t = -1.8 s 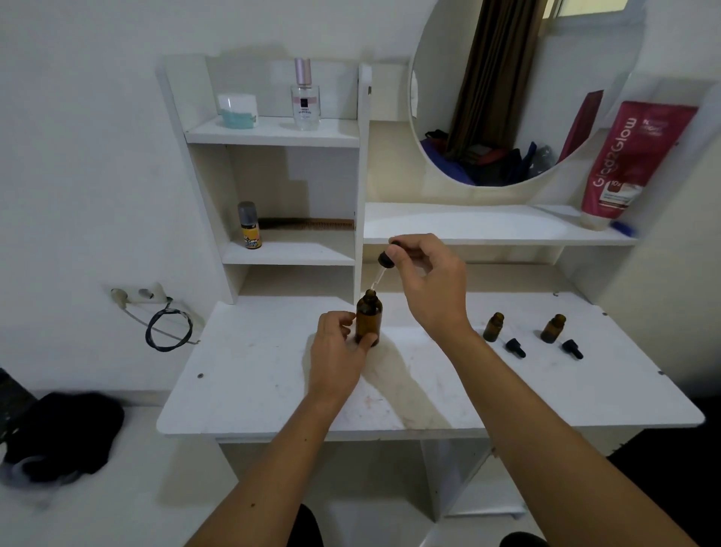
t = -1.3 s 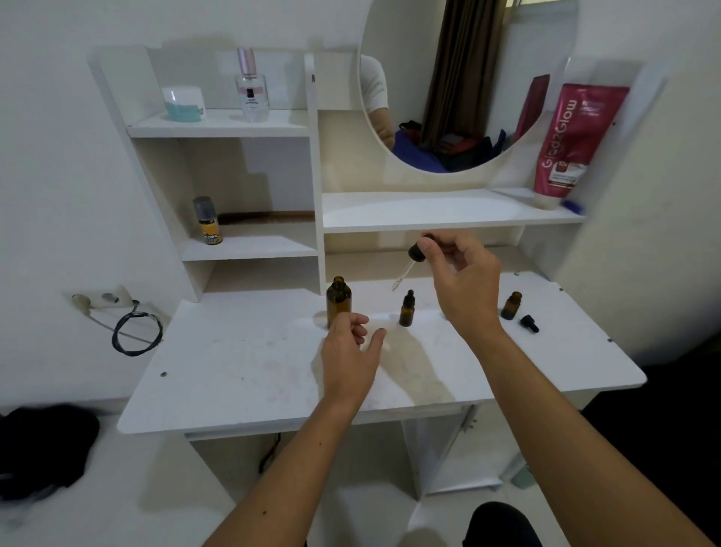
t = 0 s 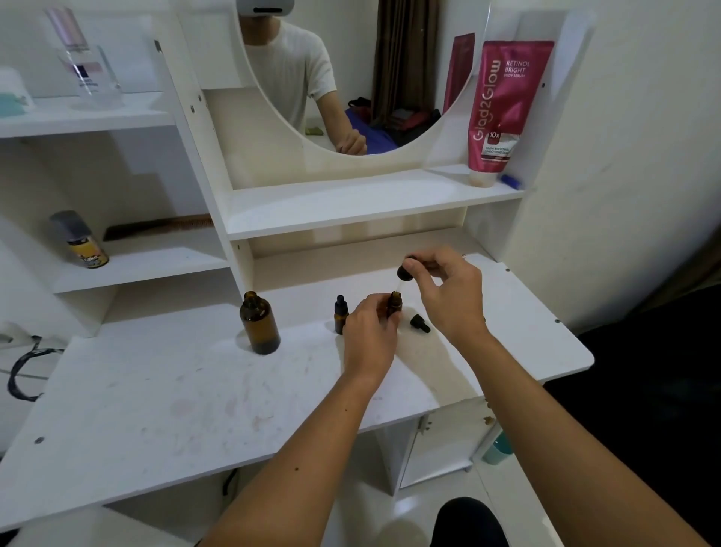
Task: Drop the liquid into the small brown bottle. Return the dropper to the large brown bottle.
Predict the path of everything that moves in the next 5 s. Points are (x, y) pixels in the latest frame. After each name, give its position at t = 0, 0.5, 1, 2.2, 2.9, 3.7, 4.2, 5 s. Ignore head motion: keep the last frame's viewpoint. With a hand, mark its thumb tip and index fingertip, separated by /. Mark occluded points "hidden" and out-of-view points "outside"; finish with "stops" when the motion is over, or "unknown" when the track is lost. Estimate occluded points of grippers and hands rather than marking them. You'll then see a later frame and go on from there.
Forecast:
large glass dropper with black cap: (406, 272) (401, 278) (405, 260) (245, 271) (249, 294) stops
small black dropper cap: (419, 324) (419, 324) (419, 324) (419, 324) (419, 324) (419, 324) (426, 320) (430, 287)
left hand: (398, 311)/(393, 296) (396, 310)/(393, 296) (404, 317)/(384, 299) (269, 333)/(242, 321) (266, 336)/(243, 322) (320, 354)/(301, 337) (387, 343)/(373, 314) (401, 312)/(391, 297)
right hand: (411, 263)/(409, 263) (406, 269)/(404, 274) (409, 249)/(407, 247) (243, 263)/(246, 254) (255, 284)/(259, 270) (421, 331)/(429, 319) (433, 328)/(436, 323) (443, 293)/(440, 279)

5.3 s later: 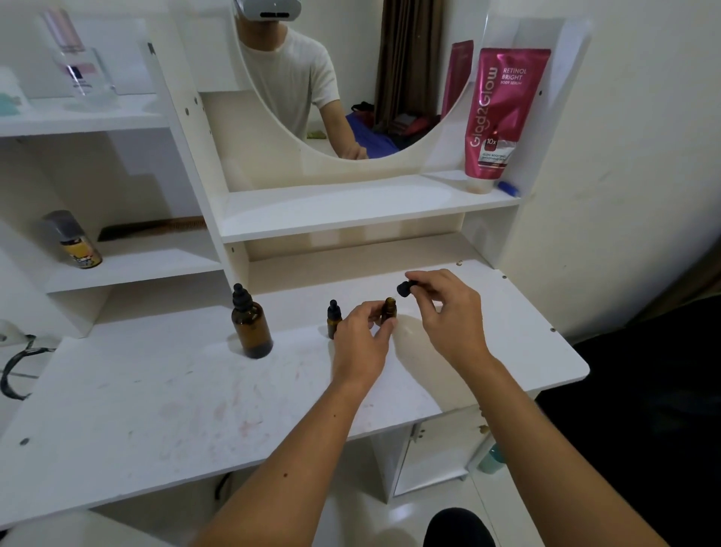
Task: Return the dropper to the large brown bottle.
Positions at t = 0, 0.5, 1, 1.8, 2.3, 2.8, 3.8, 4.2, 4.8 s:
large glass dropper with black cap: (241, 297) (241, 297) (241, 297) (241, 297) (241, 297) (241, 297) (241, 297) (243, 299) (235, 275)
small black dropper cap: (406, 289) (390, 299) stops
left hand: (393, 317)/(387, 303) (389, 317)/(388, 305) (389, 317)/(386, 305) (388, 318)/(388, 306) (389, 319)/(387, 309) (390, 318)/(386, 303) (259, 352)/(227, 328) (260, 344)/(242, 321) (264, 342)/(241, 320)
right hand: (420, 289)/(412, 275) (388, 297)/(394, 289) (390, 298)/(397, 295) (397, 299)/(388, 291) (399, 303)/(389, 295) (393, 304)/(391, 296) (241, 296)/(248, 277) (244, 289)/(245, 291) (237, 264)/(238, 258)

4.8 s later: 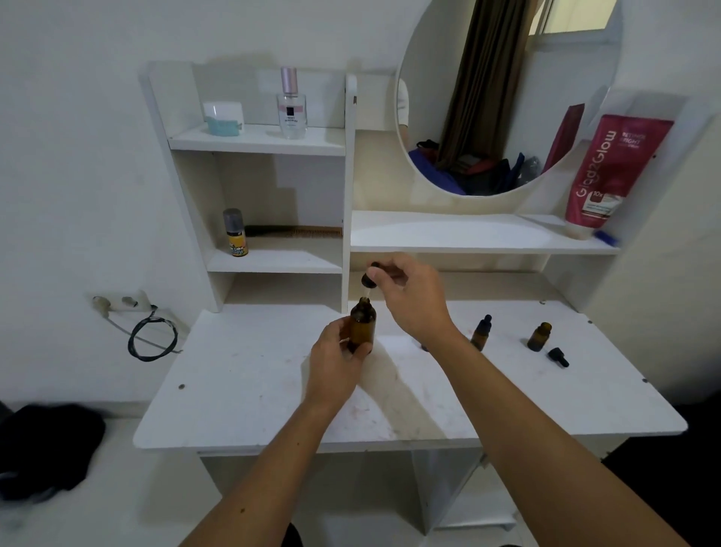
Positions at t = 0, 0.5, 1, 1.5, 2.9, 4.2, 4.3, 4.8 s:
large glass dropper with black cap: (371, 279) (453, 278) (580, 298) (588, 298) (554, 280) (368, 287) (366, 291) (363, 295)
left hand: (371, 342)/(351, 319) (398, 361)/(368, 337) (527, 378)/(504, 345) (545, 347)/(531, 320) (522, 369)/(510, 347) (365, 343)/(350, 324) stops
right hand: (374, 270)/(372, 265) (462, 271)/(459, 261) (591, 293)/(586, 284) (597, 293)/(593, 287) (558, 271)/(560, 265) (371, 277)/(370, 278) (369, 281)/(369, 284) (365, 287)/(365, 283)

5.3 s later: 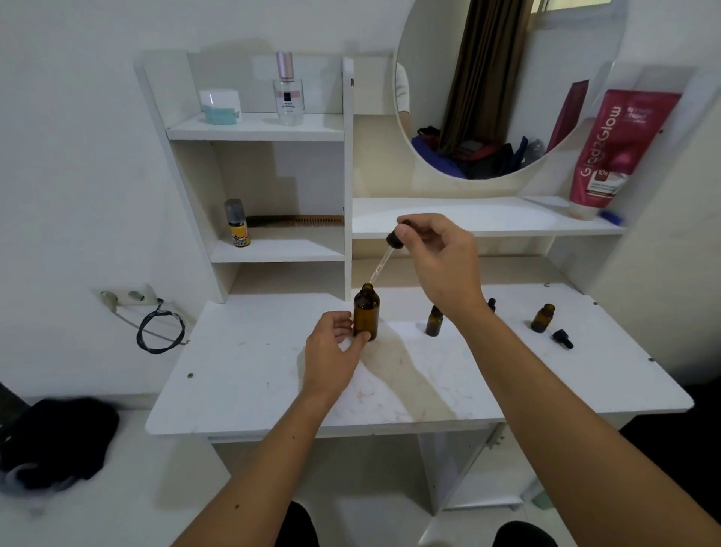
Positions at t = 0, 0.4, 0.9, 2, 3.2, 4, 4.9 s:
large glass dropper with black cap: (395, 239) (483, 264) (605, 274) (559, 287) (546, 263) (387, 249) (374, 265)
left hand: (368, 333)/(348, 315) (429, 351)/(410, 333) (548, 354)/(526, 324) (540, 322)/(536, 308) (520, 351)/(505, 324) (366, 331)/(344, 313) (370, 329)/(354, 310)
right hand: (402, 231)/(401, 222) (492, 257)/(490, 250) (615, 267)/(612, 262) (564, 281)/(562, 280) (553, 255)/(554, 248) (391, 239)/(393, 229) (377, 256)/(379, 249)

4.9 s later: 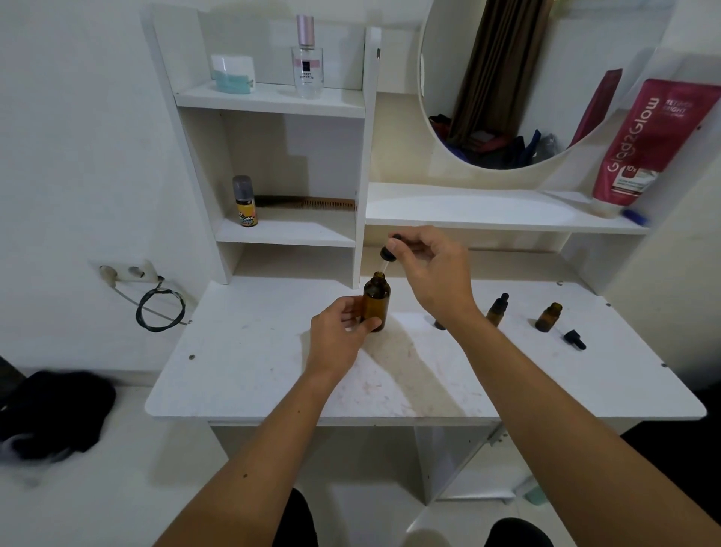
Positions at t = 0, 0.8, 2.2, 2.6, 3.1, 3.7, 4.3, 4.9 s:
large glass dropper with black cap: (389, 253) (381, 268) (617, 276) (602, 279) (579, 292) (575, 293) (594, 264) (482, 251)
left hand: (379, 319)/(363, 298) (379, 319)/(363, 299) (558, 348)/(536, 321) (557, 333)/(537, 304) (549, 322)/(547, 312) (548, 323)/(545, 314) (547, 334)/(531, 310) (453, 344)/(439, 321)
right hand: (393, 244)/(395, 237) (386, 257)/(384, 260) (631, 269)/(629, 262) (614, 273)/(613, 269) (587, 285)/(586, 288) (583, 287)/(580, 290) (605, 258)/(605, 252) (491, 240)/(492, 233)

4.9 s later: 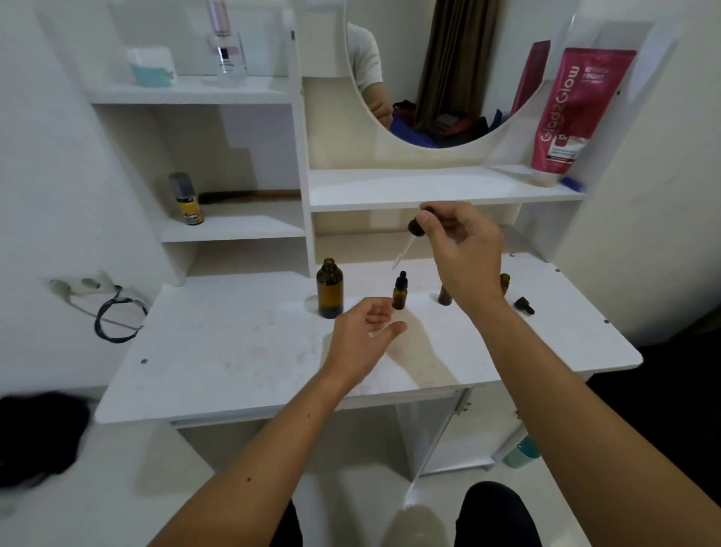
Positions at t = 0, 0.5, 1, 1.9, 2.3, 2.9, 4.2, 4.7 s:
large glass dropper with black cap: (418, 227) (346, 216) (328, 256) stops
small black dropper cap: (524, 306) (524, 306) (524, 306) (524, 306) (524, 306) (527, 302) (507, 273) (505, 273)
left hand: (404, 321)/(391, 301) (335, 301)/(314, 288) (335, 300)/(317, 284) (383, 316)/(359, 302) (459, 326)/(443, 304) (501, 307)/(485, 282) (502, 293)/(497, 282) (497, 294)/(496, 281)
right hand: (424, 215)/(426, 209) (353, 205)/(354, 198) (331, 247)/(331, 238) (421, 267)/(427, 251) (529, 306)/(536, 293) (534, 308)/(535, 305) (519, 273)/(508, 260) (505, 271)/(510, 266)

